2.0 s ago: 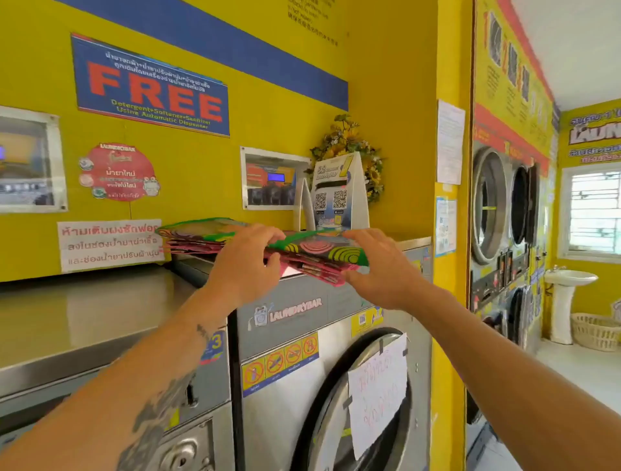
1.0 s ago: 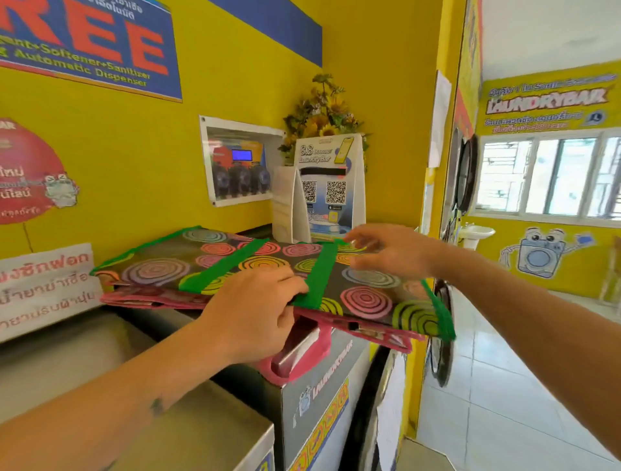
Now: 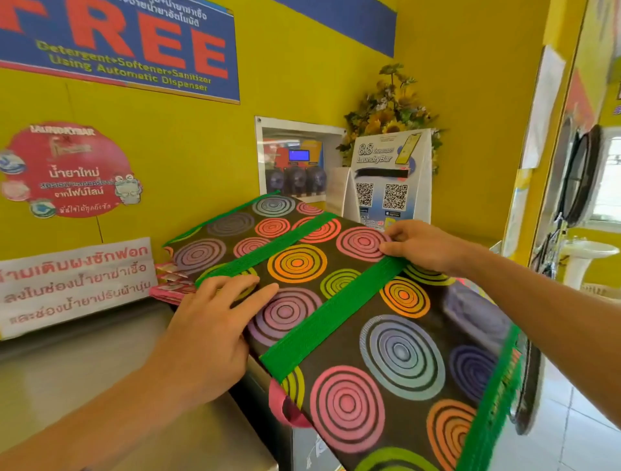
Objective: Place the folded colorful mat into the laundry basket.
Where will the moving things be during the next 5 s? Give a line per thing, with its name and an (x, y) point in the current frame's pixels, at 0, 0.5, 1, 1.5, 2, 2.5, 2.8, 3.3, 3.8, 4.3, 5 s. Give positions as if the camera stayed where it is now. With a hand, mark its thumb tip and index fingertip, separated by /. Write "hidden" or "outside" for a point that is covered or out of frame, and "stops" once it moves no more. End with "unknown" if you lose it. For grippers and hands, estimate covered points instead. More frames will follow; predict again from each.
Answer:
black mat with colorful circles and green straps: (315, 274) (362, 270) outside hidden hidden hidden hidden hidden hidden hidden outside
left hand: (236, 334)/(267, 289) (273, 288)/(276, 241) unknown
right hand: (376, 247)/(379, 252) (436, 267)/(428, 282) outside unknown

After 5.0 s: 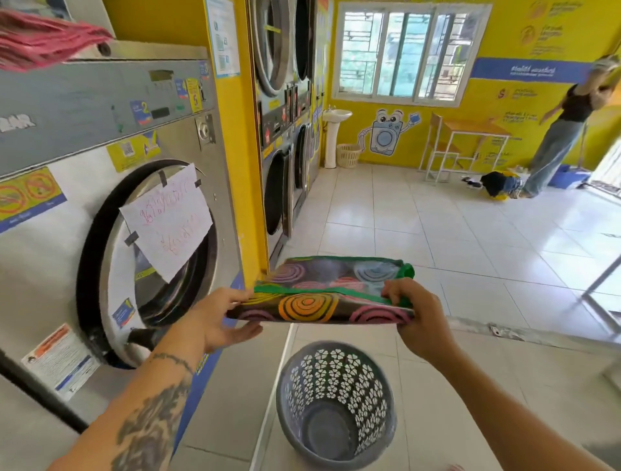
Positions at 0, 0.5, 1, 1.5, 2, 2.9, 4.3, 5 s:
black mat with colorful circles and green straps: (325, 293) (334, 314) (346, 353) (340, 394) (331, 415) (335, 430) (335, 423) (335, 423)
left hand: (255, 299)/(257, 306) (277, 338)/(281, 298) (311, 370)/(304, 349) (313, 401)/(304, 389) (315, 430)/(305, 416) (336, 466)/(331, 432) (328, 409)/(331, 402) (258, 265)/(265, 262)
right hand: (393, 316)/(397, 307) (402, 348)/(384, 319) (382, 367)/(382, 353) (376, 402)/(370, 397) (358, 417)/(359, 420) (354, 424)/(362, 428) (347, 417)/(343, 400) (300, 273)/(297, 251)

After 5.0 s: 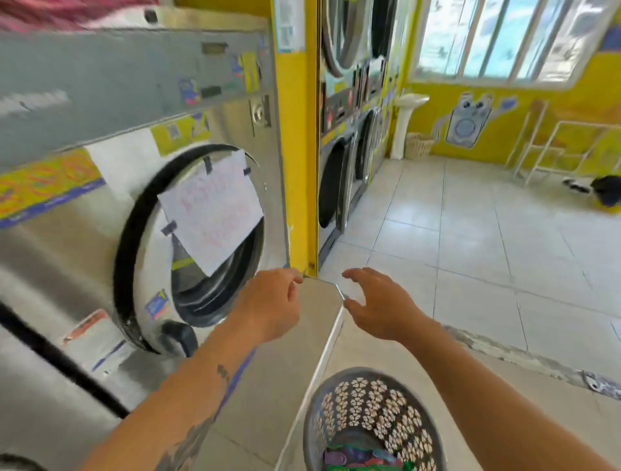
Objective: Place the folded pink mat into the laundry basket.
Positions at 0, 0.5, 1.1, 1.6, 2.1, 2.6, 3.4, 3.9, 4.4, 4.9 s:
pink checkered folded mat: (58, 12) (58, 12) (80, 57) (95, 98) (126, 110) (151, 131) (246, 119) (325, 199) (360, 283) (372, 334)
left hand: (294, 283)/(303, 278) (38, 134)/(86, 135) outside outside outside outside outside (101, 227)/(135, 158) (276, 366)/(301, 293) (332, 359)/(350, 317)
right hand: (344, 297)/(344, 268) (185, 154)/(197, 112) outside outside (61, 5)/outside outside outside (350, 248)/(340, 164) (467, 341)/(463, 292) (504, 345)/(504, 333)

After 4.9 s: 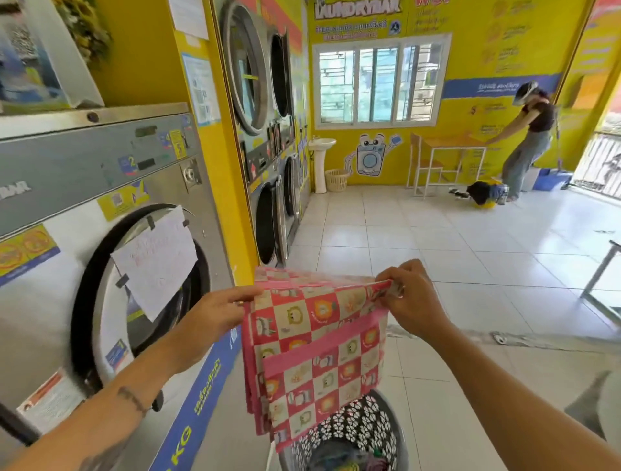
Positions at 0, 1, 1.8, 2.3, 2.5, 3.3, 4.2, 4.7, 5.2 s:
pink checkered folded mat: (318, 335) (311, 331) (313, 330) (320, 346) (328, 352) (337, 396) (341, 448) (338, 443) (337, 448)
left hand: (266, 314)/(276, 292) (272, 316)/(277, 306) (263, 354)/(277, 336) (269, 356)/(274, 347) (277, 376)/(278, 355) (308, 406)/(302, 388) (327, 458)/(314, 444) outside/(329, 443) outside/(328, 458)
right hand: (380, 295)/(379, 287) (376, 316)/(358, 312) (368, 343)/(364, 321) (371, 356)/(369, 330) (378, 365)/(376, 340) (374, 391)/(369, 386) (368, 438)/(366, 434) (363, 470)/(349, 435) (357, 454)/(352, 454)

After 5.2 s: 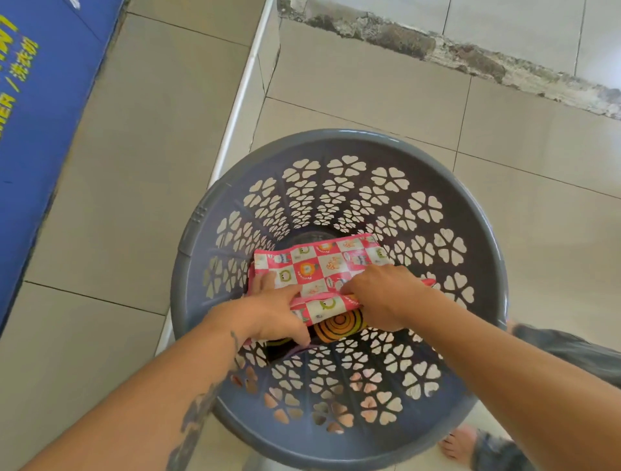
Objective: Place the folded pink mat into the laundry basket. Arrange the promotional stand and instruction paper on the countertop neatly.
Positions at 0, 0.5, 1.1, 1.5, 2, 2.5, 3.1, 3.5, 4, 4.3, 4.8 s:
pink checkered folded mat: (318, 278) (322, 272) (332, 294) (324, 285) (325, 289) (325, 289) hidden hidden hidden hidden hidden
left hand: (305, 344)/(297, 285) (293, 311)/(296, 282) (316, 351)/(322, 296) (308, 339)/(316, 282) (319, 321)/(319, 285) unknown
right hand: (359, 306)/(346, 294) (352, 303)/(340, 273) (361, 335)/(343, 290) (363, 337)/(339, 283) (344, 324)/(346, 265) unknown

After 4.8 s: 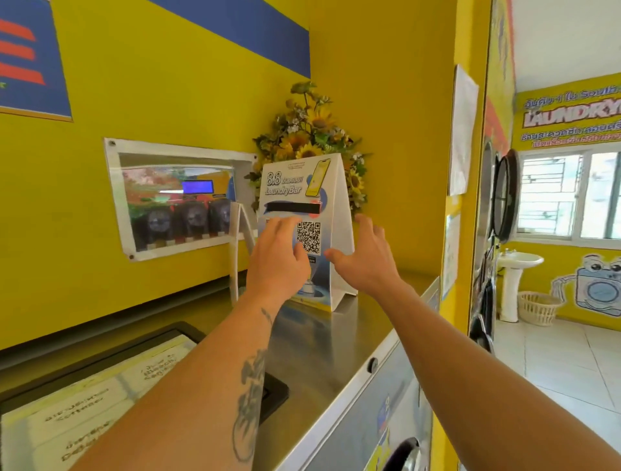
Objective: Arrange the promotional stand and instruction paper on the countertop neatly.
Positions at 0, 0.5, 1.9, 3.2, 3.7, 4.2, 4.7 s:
promotional stand with QR codes: (301, 231) (311, 229) (388, 219) stops
white instruction paper stand: (240, 251) (240, 251) (240, 251) (250, 263) (255, 259) (252, 254) (265, 248)
left hand: (299, 241)/(301, 217) (310, 245)/(322, 216) (365, 233)/(352, 204) (264, 231)/(221, 205) (251, 241)/(234, 207) (237, 243)/(219, 220) (253, 241)/(243, 220)
right hand: (326, 250)/(356, 218) (336, 248)/(357, 219) (417, 242)/(424, 229) (277, 245)/(280, 236) (274, 244)/(274, 221) (278, 238)/(280, 216) (291, 241)/(289, 215)

